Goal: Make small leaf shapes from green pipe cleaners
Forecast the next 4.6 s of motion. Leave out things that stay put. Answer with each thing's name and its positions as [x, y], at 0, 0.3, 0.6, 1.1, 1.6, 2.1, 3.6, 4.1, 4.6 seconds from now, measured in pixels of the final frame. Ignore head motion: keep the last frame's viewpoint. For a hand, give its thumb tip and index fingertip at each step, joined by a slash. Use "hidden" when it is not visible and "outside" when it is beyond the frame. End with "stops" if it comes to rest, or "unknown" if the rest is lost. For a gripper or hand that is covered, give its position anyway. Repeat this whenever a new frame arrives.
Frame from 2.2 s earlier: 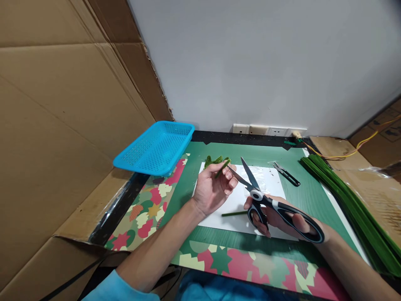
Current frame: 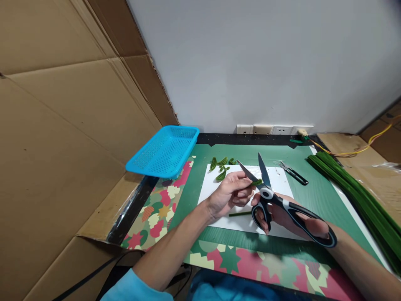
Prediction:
large black and white scissors: hidden hidden [267, 201] [276, 193] [281, 191] [282, 190] [280, 191] stops
short green pipe cleaner piece: [254, 184] [253, 187] [251, 188] [248, 181] [247, 179] [245, 177] [246, 179] [246, 179] [245, 174]
left hand: [255, 181]/[252, 186] [255, 185]/[249, 188] [252, 183]/[248, 189] [249, 177]/[243, 184] [250, 177]/[242, 183] [248, 173]/[240, 180] [249, 177]/[240, 181] [249, 179]/[240, 183] [249, 174]/[241, 179]

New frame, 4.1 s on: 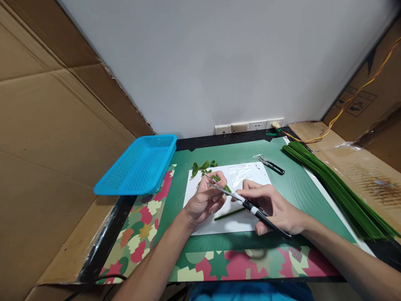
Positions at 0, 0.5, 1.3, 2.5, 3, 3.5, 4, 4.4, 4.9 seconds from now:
large black and white scissors: [242, 199] [243, 198] [246, 175] [248, 187] [243, 185] stops
short green pipe cleaner piece: [223, 185] [221, 179] [225, 176] [232, 182] [237, 185] [237, 187] [238, 193] stops
short green pipe cleaner piece: hidden hidden [230, 182] [236, 185] [233, 190] [234, 192] [235, 196] stops
left hand: [225, 185]/[219, 189] [224, 179]/[219, 185] [228, 174]/[224, 180] [242, 183]/[244, 183] [241, 187]/[245, 182] [242, 188]/[245, 185] [243, 193]/[246, 192] [242, 194]/[244, 194] [246, 192]/[243, 194]
right hand: [258, 241]/[232, 208] [248, 229]/[236, 204] [257, 185]/[249, 174] [256, 187]/[245, 183] [248, 184]/[248, 188] [251, 185]/[247, 188] [250, 189]/[247, 193] [250, 190]/[248, 194] [248, 190]/[248, 196]

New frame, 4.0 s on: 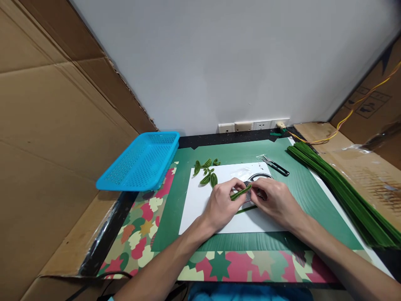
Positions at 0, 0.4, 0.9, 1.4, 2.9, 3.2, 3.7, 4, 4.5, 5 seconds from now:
short green pipe cleaner piece: [241, 192] [241, 193] [239, 192] [239, 190] [248, 180] [250, 171] [241, 179] [239, 179] [241, 180] [236, 179]
short green pipe cleaner piece: [237, 196] [238, 196] [236, 195] [234, 194] [230, 176] [234, 178] [228, 193] [224, 203] hidden hidden
left hand: [246, 193]/[249, 192] [245, 194]/[247, 194] [249, 192]/[246, 194] [251, 193]/[244, 194] [243, 176]/[241, 188] [240, 179]/[242, 182] [244, 179]/[245, 175] [242, 177]/[240, 175] [245, 182]/[241, 178] [244, 182]/[235, 179]
right hand: [253, 190]/[250, 193] [253, 190]/[251, 194] [251, 190]/[251, 196] [250, 190]/[249, 194] [255, 177]/[257, 184] [262, 169]/[265, 175] [254, 179]/[256, 185] [246, 191]/[248, 195] [244, 193]/[247, 197] [242, 194]/[246, 194]

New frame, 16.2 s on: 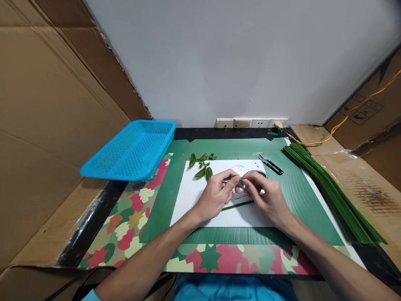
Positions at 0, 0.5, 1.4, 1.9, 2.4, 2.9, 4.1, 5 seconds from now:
left hand: [242, 176]/[242, 186] [243, 177]/[242, 188] [241, 176]/[241, 192] [243, 181]/[244, 189] [242, 180]/[244, 190] [242, 179]/[240, 195] [240, 174]/[232, 193] [246, 184]/[238, 202]
right hand: [245, 182]/[241, 185] [246, 184]/[241, 185] [247, 182]/[244, 182] [248, 183]/[245, 183] [248, 183]/[245, 183] [247, 184]/[245, 186] [245, 188]/[241, 185] [250, 189]/[245, 187]

